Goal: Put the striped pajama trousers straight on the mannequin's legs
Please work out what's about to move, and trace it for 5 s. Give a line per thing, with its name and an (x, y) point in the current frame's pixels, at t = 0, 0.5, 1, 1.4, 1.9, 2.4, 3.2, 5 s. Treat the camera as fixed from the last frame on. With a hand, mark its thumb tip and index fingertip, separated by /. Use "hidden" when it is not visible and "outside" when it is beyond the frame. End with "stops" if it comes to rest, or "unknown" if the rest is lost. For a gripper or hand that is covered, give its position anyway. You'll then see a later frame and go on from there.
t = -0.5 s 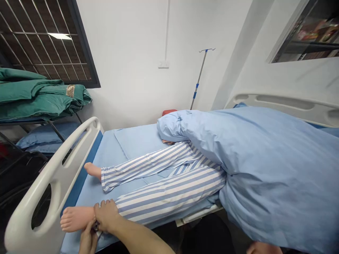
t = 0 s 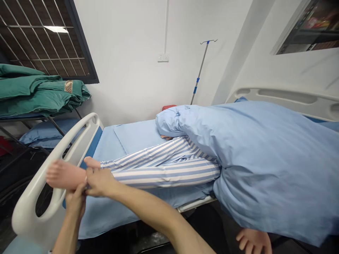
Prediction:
mannequin's left leg: (143, 177) (162, 121) (164, 154) (147, 181) (147, 190) (148, 173) (173, 136) (152, 185)
blue and white striped pajama trousers: (167, 169) (170, 136) (184, 158) (167, 169) (170, 171) (172, 165) (183, 147) (172, 167)
left hand: (89, 180)/(84, 177) (166, 44)/(136, 38) (97, 124)/(87, 118) (90, 187)/(89, 185) (99, 202)/(97, 201) (91, 170)/(83, 165) (141, 76)/(121, 56) unknown
right hand: (84, 193)/(89, 174) (147, 55)/(140, 50) (89, 142)/(95, 120) unknown

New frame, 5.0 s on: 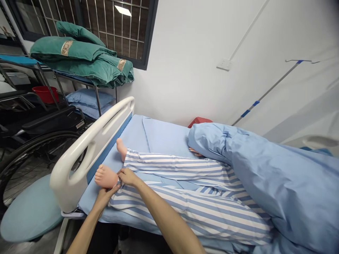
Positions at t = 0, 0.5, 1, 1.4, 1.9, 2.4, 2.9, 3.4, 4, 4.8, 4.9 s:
mannequin's right leg: (172, 167) (172, 167) (172, 167) (172, 167) (172, 167) (172, 167) (172, 167) (172, 167) (175, 164) (181, 154) (184, 151)
blue and white striped pajama trousers: (204, 193) (205, 196) (206, 196) (204, 196) (206, 197) (206, 197) (206, 197) (206, 197) (208, 192) (218, 195) (218, 193)
right hand: (120, 175)/(116, 177) (119, 173)/(121, 175) (114, 166)/(115, 166) (121, 167)/(122, 168) (166, 187)/(164, 185) (173, 190)/(172, 191) (173, 190)/(171, 192) (181, 182)/(180, 183) (178, 181)/(173, 177) (179, 166)/(176, 162) (182, 162)/(179, 159)

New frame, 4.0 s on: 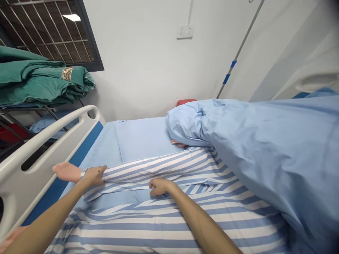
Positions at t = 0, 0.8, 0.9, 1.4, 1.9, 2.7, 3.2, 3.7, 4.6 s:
mannequin's right leg: (151, 171) (148, 159) (151, 155) (168, 134) (164, 136) (148, 158) (163, 139) (166, 133) (149, 160)
blue and white striped pajama trousers: (193, 198) (202, 201) (203, 198) (209, 191) (208, 193) (203, 200) (210, 194) (211, 193) (207, 202)
left hand: (102, 179)/(107, 170) (94, 171)/(98, 159) (100, 171)/(101, 162) (137, 170)/(136, 162) (128, 169)/(129, 160) (93, 168)/(98, 157) (128, 171)/(127, 162) (135, 172)/(134, 163) (92, 167)/(96, 159)
right hand: (152, 196)/(150, 190) (150, 175)/(149, 169) (152, 169)/(150, 165) (168, 156)/(171, 145) (167, 158)/(171, 146) (155, 174)/(156, 169) (165, 157)/(166, 151) (171, 156)/(175, 144) (152, 177)/(152, 170)

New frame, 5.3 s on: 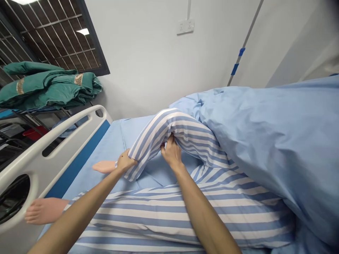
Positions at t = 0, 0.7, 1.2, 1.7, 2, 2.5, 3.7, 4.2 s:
mannequin's right leg: (164, 125) (156, 133) (143, 153) (143, 153) (142, 153) (140, 156) (141, 160) (136, 165)
blue and white striped pajama trousers: (207, 183) (201, 185) (194, 187) (194, 185) (193, 185) (191, 185) (190, 185) (188, 183)
left hand: (135, 162)/(134, 154) (116, 159)/(116, 150) (102, 158)/(104, 154) (104, 165)/(106, 158) (105, 169)/(106, 162) (104, 170)/(105, 161) (103, 169)/(106, 161) (100, 170)/(105, 161)
right hand: (165, 144)/(169, 133) (156, 150)/(157, 147) (148, 166)/(147, 169) (149, 170)/(149, 164) (149, 170)/(150, 165) (149, 173)/(149, 167) (149, 178)/(148, 175) (148, 175)/(145, 171)

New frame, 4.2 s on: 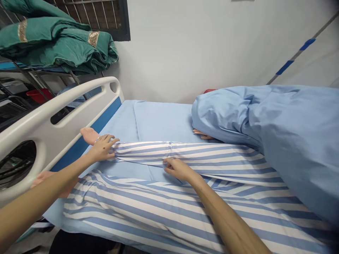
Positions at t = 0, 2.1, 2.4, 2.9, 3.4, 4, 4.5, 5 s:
mannequin's left leg: (175, 210) (175, 210) (175, 210) (175, 210) (156, 203) (148, 189) (172, 195) (192, 190)
blue and white striped pajama trousers: (220, 190) (200, 180) (205, 196) (205, 196) (203, 199) (202, 196) (206, 191) (215, 186)
left hand: (112, 152)/(117, 142) (98, 153)/(91, 151) (103, 182)/(114, 165) (104, 208)/(121, 186) (98, 203)/(114, 185) (77, 202)/(95, 186) (108, 220)/(120, 193) (143, 232)/(148, 208)
right hand: (167, 169)/(162, 163) (106, 136)/(106, 129) (143, 174)/(140, 172) unknown

